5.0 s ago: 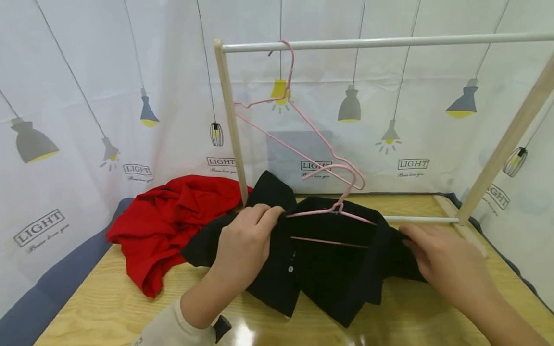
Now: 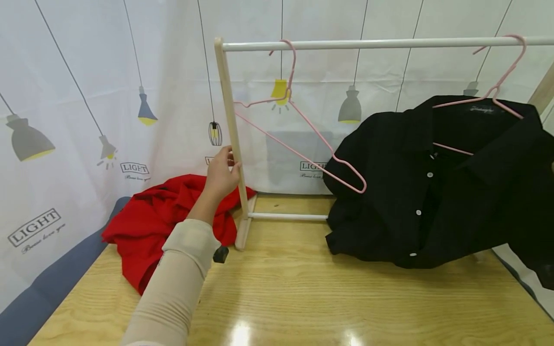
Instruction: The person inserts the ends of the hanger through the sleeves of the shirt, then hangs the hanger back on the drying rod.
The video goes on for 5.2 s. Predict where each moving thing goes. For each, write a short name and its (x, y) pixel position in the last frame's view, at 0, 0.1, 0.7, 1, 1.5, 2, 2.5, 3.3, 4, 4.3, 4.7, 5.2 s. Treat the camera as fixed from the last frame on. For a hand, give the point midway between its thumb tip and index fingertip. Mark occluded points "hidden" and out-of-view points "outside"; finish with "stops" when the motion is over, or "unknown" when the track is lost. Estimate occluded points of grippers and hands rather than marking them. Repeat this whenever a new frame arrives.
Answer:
left hand: (241, 156) (241, 156) (241, 156) (240, 156) (241, 159) (239, 182) (235, 198) (205, 223) (173, 238) (169, 239) (176, 249) (177, 255)

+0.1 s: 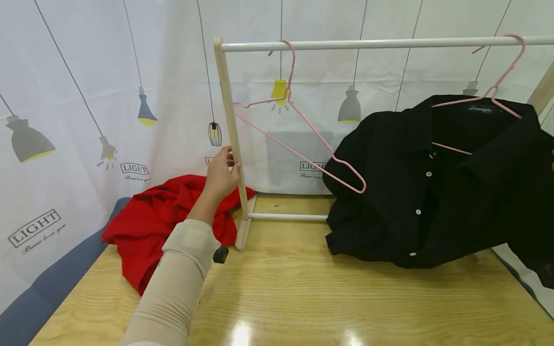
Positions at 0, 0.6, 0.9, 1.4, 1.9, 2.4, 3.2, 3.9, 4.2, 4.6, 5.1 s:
left hand: (241, 157) (241, 156) (240, 156) (241, 159) (239, 182) (235, 198) (205, 223) (173, 238) (169, 239) (176, 249) (177, 255)

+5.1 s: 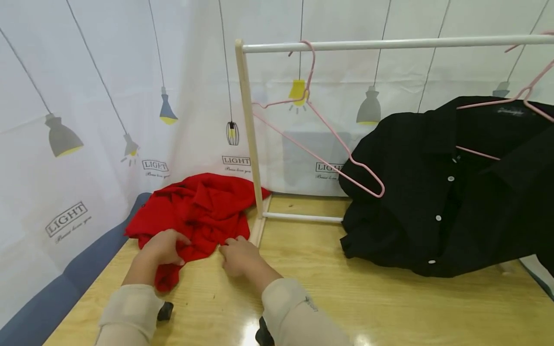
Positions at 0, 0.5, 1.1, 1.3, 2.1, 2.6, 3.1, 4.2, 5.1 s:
red shirt: (194, 217) (194, 221) (192, 231) (196, 236) (209, 245) (219, 245) (223, 246) (220, 257) (219, 259)
left hand: (192, 251) (191, 259) (189, 272) (192, 278) (203, 284) (219, 284) (230, 283) (190, 258) (204, 278)
right hand: (225, 252) (225, 266) (233, 284) (238, 292) (260, 299) (279, 291) (288, 288) (259, 244) (266, 259)

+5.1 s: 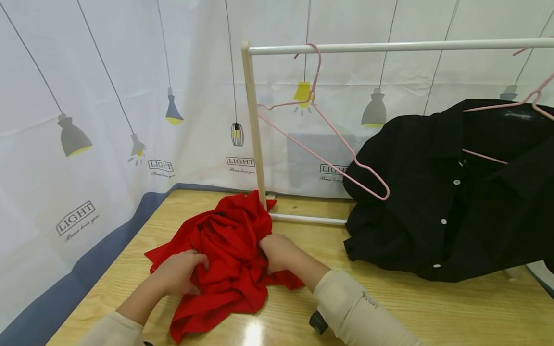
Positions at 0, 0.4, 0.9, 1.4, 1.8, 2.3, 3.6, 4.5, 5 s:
red shirt: (227, 258) (226, 260) (229, 258) (244, 257) (267, 252) (291, 246) (295, 250) stops
left hand: (208, 278) (204, 274) (203, 265) (209, 258) (224, 252) (248, 240) (249, 239) (242, 235) (239, 210)
right hand: (270, 260) (270, 260) (274, 255) (288, 241) (316, 241) (341, 243) (347, 267) (354, 269) (340, 235)

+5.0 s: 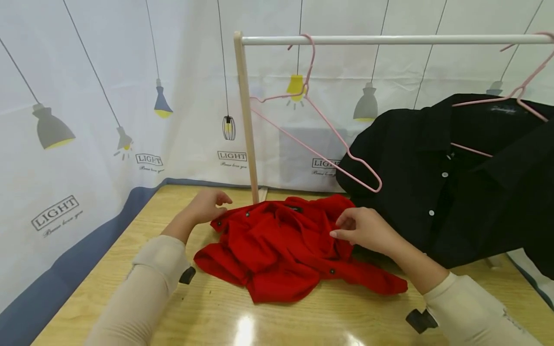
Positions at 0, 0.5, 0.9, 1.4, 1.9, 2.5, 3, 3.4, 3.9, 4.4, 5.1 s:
red shirt: (286, 247) (285, 247) (286, 243) (285, 236) (280, 223) (292, 237) (293, 246) stops
left hand: (232, 205) (231, 211) (228, 201) (216, 178) (203, 139) (220, 194) (234, 227) (238, 236) (245, 217) (244, 203) (239, 188)
right hand: (333, 228) (331, 227) (343, 217) (350, 206) (345, 198) (358, 204) (348, 220) (339, 237) (341, 234) (345, 231) (358, 186)

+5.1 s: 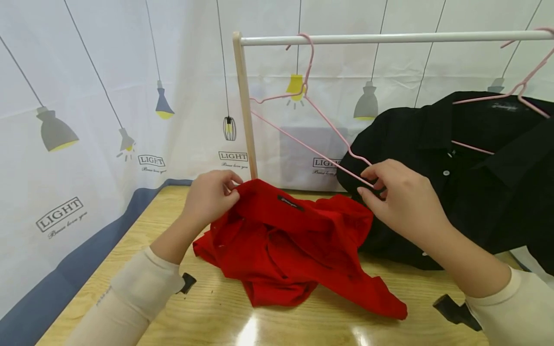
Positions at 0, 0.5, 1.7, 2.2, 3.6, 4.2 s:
pink wire hanger: (305, 91) (305, 91) (304, 91) (307, 90) (351, 97) (363, 135)
right hand: (359, 185) (355, 149) (333, 140) (333, 139) (378, 156) (398, 192)

